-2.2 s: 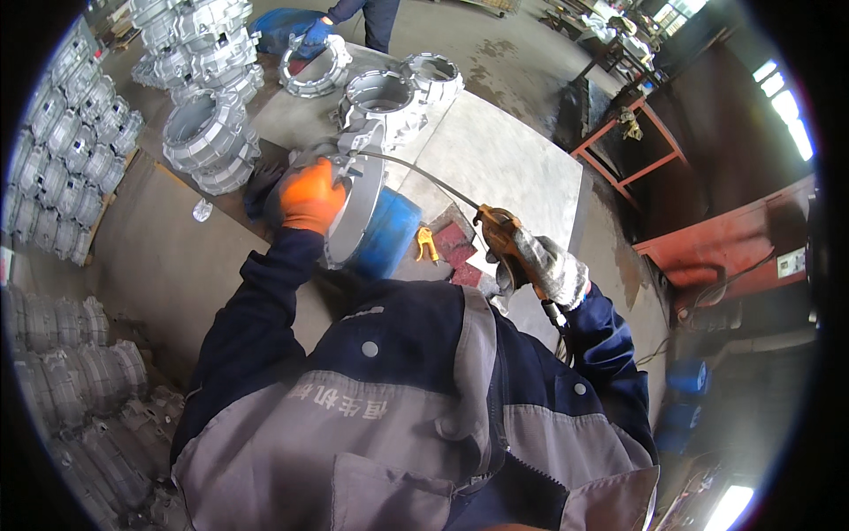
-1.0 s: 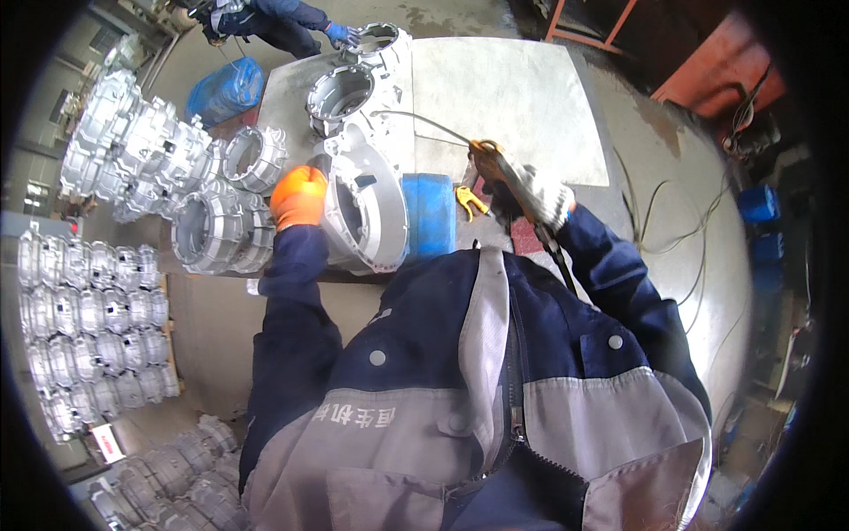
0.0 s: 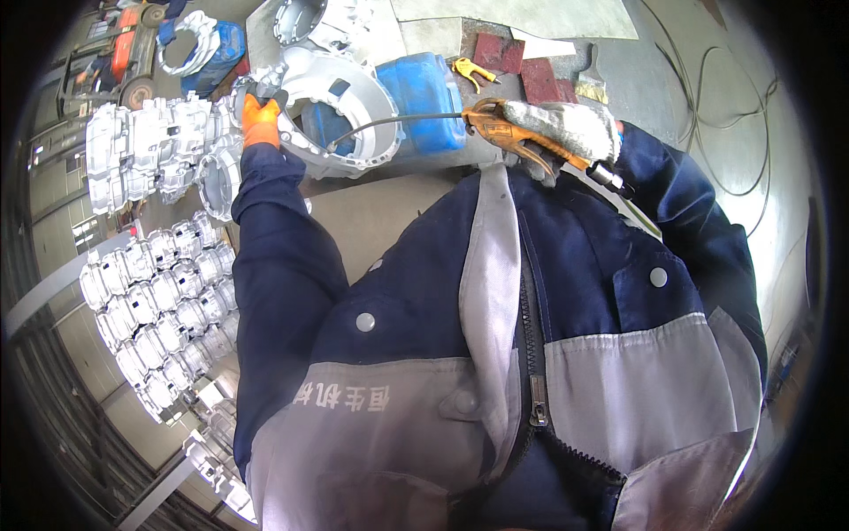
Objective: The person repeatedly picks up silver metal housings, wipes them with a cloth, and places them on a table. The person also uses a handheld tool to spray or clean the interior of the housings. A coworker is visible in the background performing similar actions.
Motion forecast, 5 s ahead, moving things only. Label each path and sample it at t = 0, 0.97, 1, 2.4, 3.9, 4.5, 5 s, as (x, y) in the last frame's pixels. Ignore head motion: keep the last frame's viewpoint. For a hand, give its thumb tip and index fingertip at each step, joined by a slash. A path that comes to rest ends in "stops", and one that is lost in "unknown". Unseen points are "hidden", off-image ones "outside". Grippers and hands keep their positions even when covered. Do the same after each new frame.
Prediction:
orange air blow gun with long nozzle: (511, 133) (407, 63) (407, 62) (505, 150) (491, 139) (489, 125) (473, 96)
right hand: (520, 113)/(506, 141) (398, 57)/(412, 87) (399, 54)/(414, 87) (513, 148)/(502, 154) (472, 121)/(478, 139) (475, 108)/(489, 138) (463, 84)/(479, 119)

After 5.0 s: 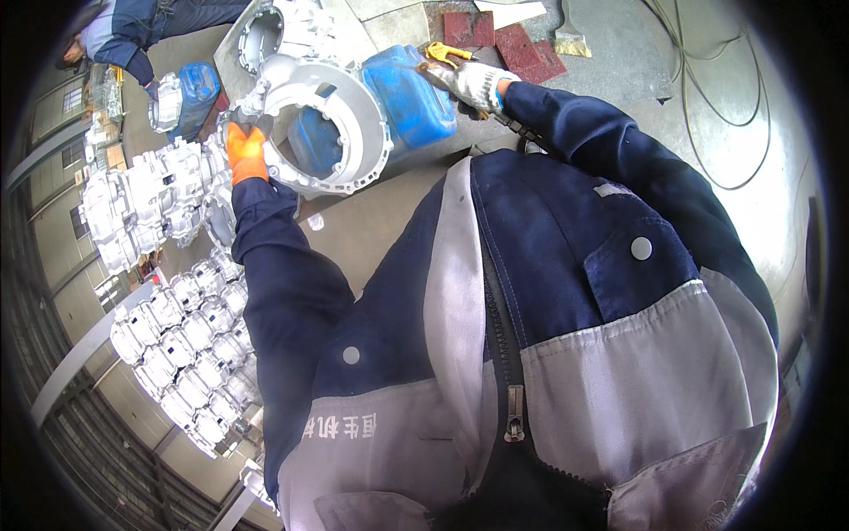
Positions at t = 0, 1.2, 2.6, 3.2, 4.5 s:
silver metal housing: (318, 125) (322, 124) (294, 142) stops
orange air blow gun with long nozzle: (444, 80) (470, 74) (412, 53) (443, 92) (451, 103)
left hand: (264, 121)/(250, 112) (267, 154)/(269, 145) (266, 115)/(240, 110) (258, 126)/(240, 108) (257, 133)/(241, 110)
right hand: (431, 70)/(457, 101) (457, 50)/(466, 95) (400, 41)/(391, 50) (422, 67)/(414, 88) (440, 66)/(425, 83)

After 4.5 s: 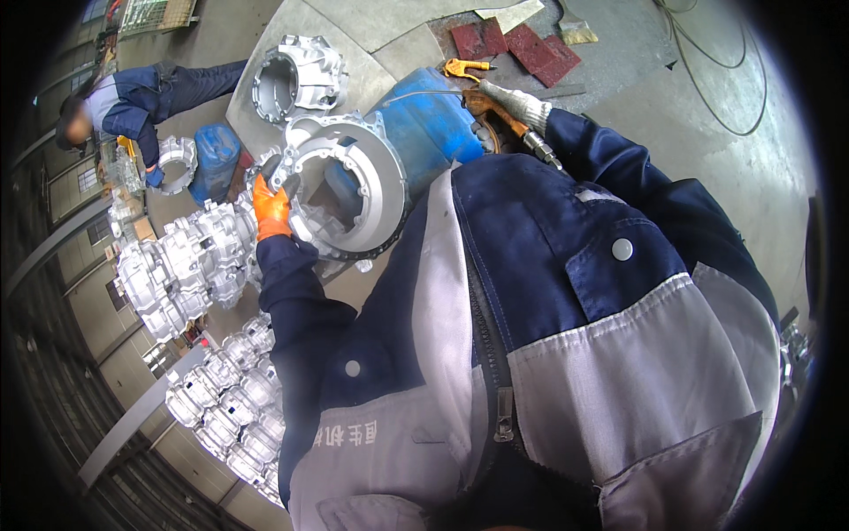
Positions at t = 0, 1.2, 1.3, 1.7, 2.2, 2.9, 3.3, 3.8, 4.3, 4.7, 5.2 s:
orange air blow gun with long nozzle: (494, 114) (489, 118) (488, 118) (488, 117) (486, 112) (486, 119) (472, 111) (487, 111) stops
right hand: (475, 78)/(463, 99) (482, 86)/(465, 113) (481, 87)/(463, 114) (476, 85)/(460, 113) (474, 81)/(461, 104) (475, 87)/(461, 113) (459, 84)/(449, 105) (479, 80)/(462, 102) stops

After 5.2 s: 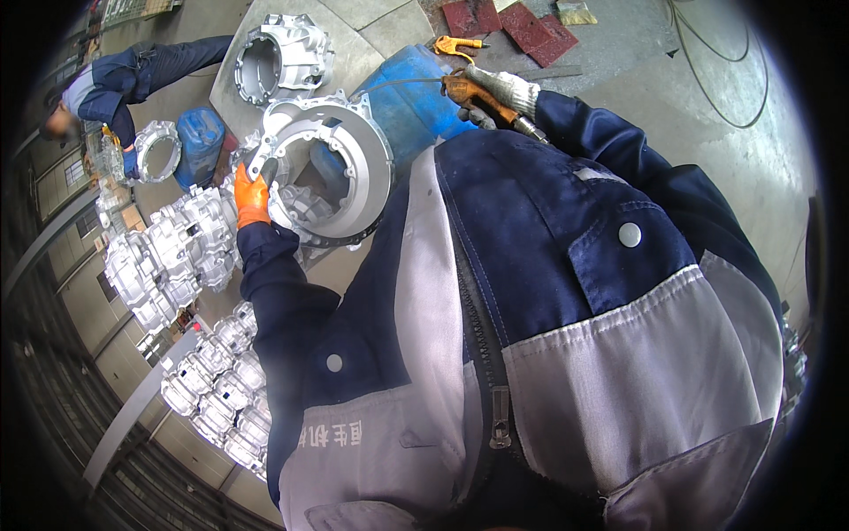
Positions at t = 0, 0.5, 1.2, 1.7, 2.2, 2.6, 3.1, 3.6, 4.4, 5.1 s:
orange air blow gun with long nozzle: (476, 96) (495, 95) (487, 114) (485, 106) (444, 76) (418, 71) (472, 106) (453, 107) (536, 120) (531, 124)
left hand: (270, 164)/(260, 154) (267, 162)/(255, 158) (257, 162)/(250, 159) (261, 162)/(245, 164) (272, 150)/(257, 161) (265, 158)/(259, 159) (251, 178)/(250, 174) (257, 166)/(246, 166) (256, 173)/(249, 173) (255, 166)/(248, 167)
right hand: (466, 59)/(449, 88) (480, 66)/(473, 88) (471, 86)/(461, 107) (470, 79)/(463, 101) (435, 67)/(436, 86) (403, 59)/(424, 90) (450, 74)/(464, 120) (444, 90)/(462, 129) (515, 87)/(519, 123) (507, 100)/(499, 122)

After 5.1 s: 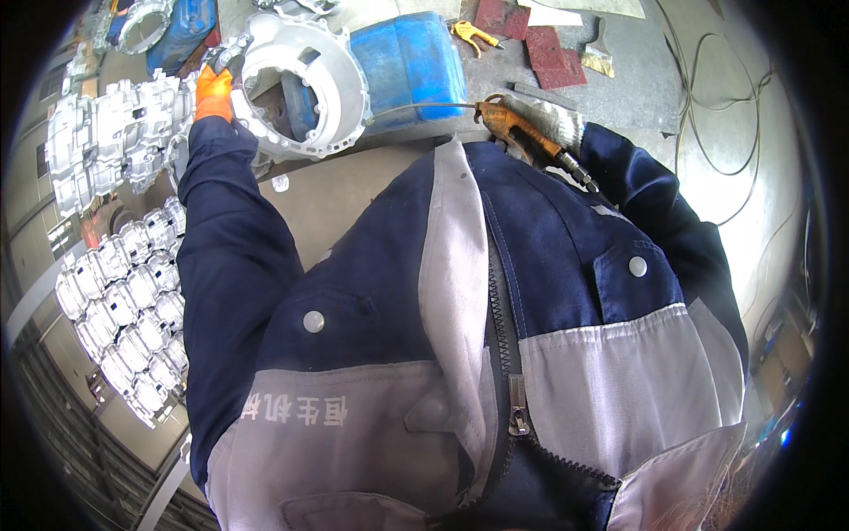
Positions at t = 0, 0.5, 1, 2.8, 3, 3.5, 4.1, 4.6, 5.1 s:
orange air blow gun with long nozzle: (515, 127) (510, 129) (450, 78) (501, 138) stops
left hand: (230, 62)/(222, 61) (231, 63)/(223, 60) (230, 64)/(224, 65) (222, 66)/(211, 65) (221, 66)/(205, 72) (221, 66)/(211, 70) (215, 70)/(209, 73) (222, 68)/(216, 68) (225, 66)/(217, 64)
right hand: (504, 96)/(485, 113) (499, 98)/(489, 124) (436, 46)/(423, 72) (497, 118)/(477, 125) (494, 122)/(482, 128) (493, 122)/(475, 125) (495, 116)/(478, 123) (496, 116)/(476, 122) (494, 107)/(474, 120)

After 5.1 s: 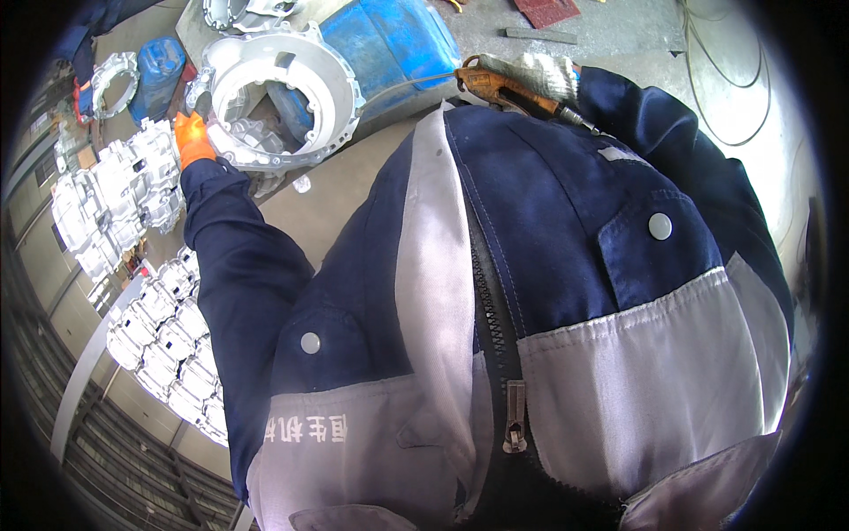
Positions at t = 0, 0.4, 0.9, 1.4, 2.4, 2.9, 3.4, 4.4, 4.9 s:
orange air blow gun with long nozzle: (496, 88) (496, 75) (485, 69) (480, 68) (482, 64) (472, 38) (464, 34) (458, 33) (482, 57)
left hand: (203, 97)/(196, 97) (212, 97)/(203, 85) (207, 98)/(199, 85) (204, 98)/(197, 85) (206, 98)/(200, 85) (212, 99)/(206, 84) (215, 99)/(207, 83) (213, 99)/(208, 84) (207, 100)/(201, 87)
right hand: (485, 56)/(469, 75) (484, 43)/(465, 57) (473, 37)/(459, 59) (472, 39)/(455, 55) (469, 31)/(452, 48) (467, 7)/(454, 35) (460, 4)/(444, 35) (447, 6)/(439, 29) (466, 29)/(453, 47)

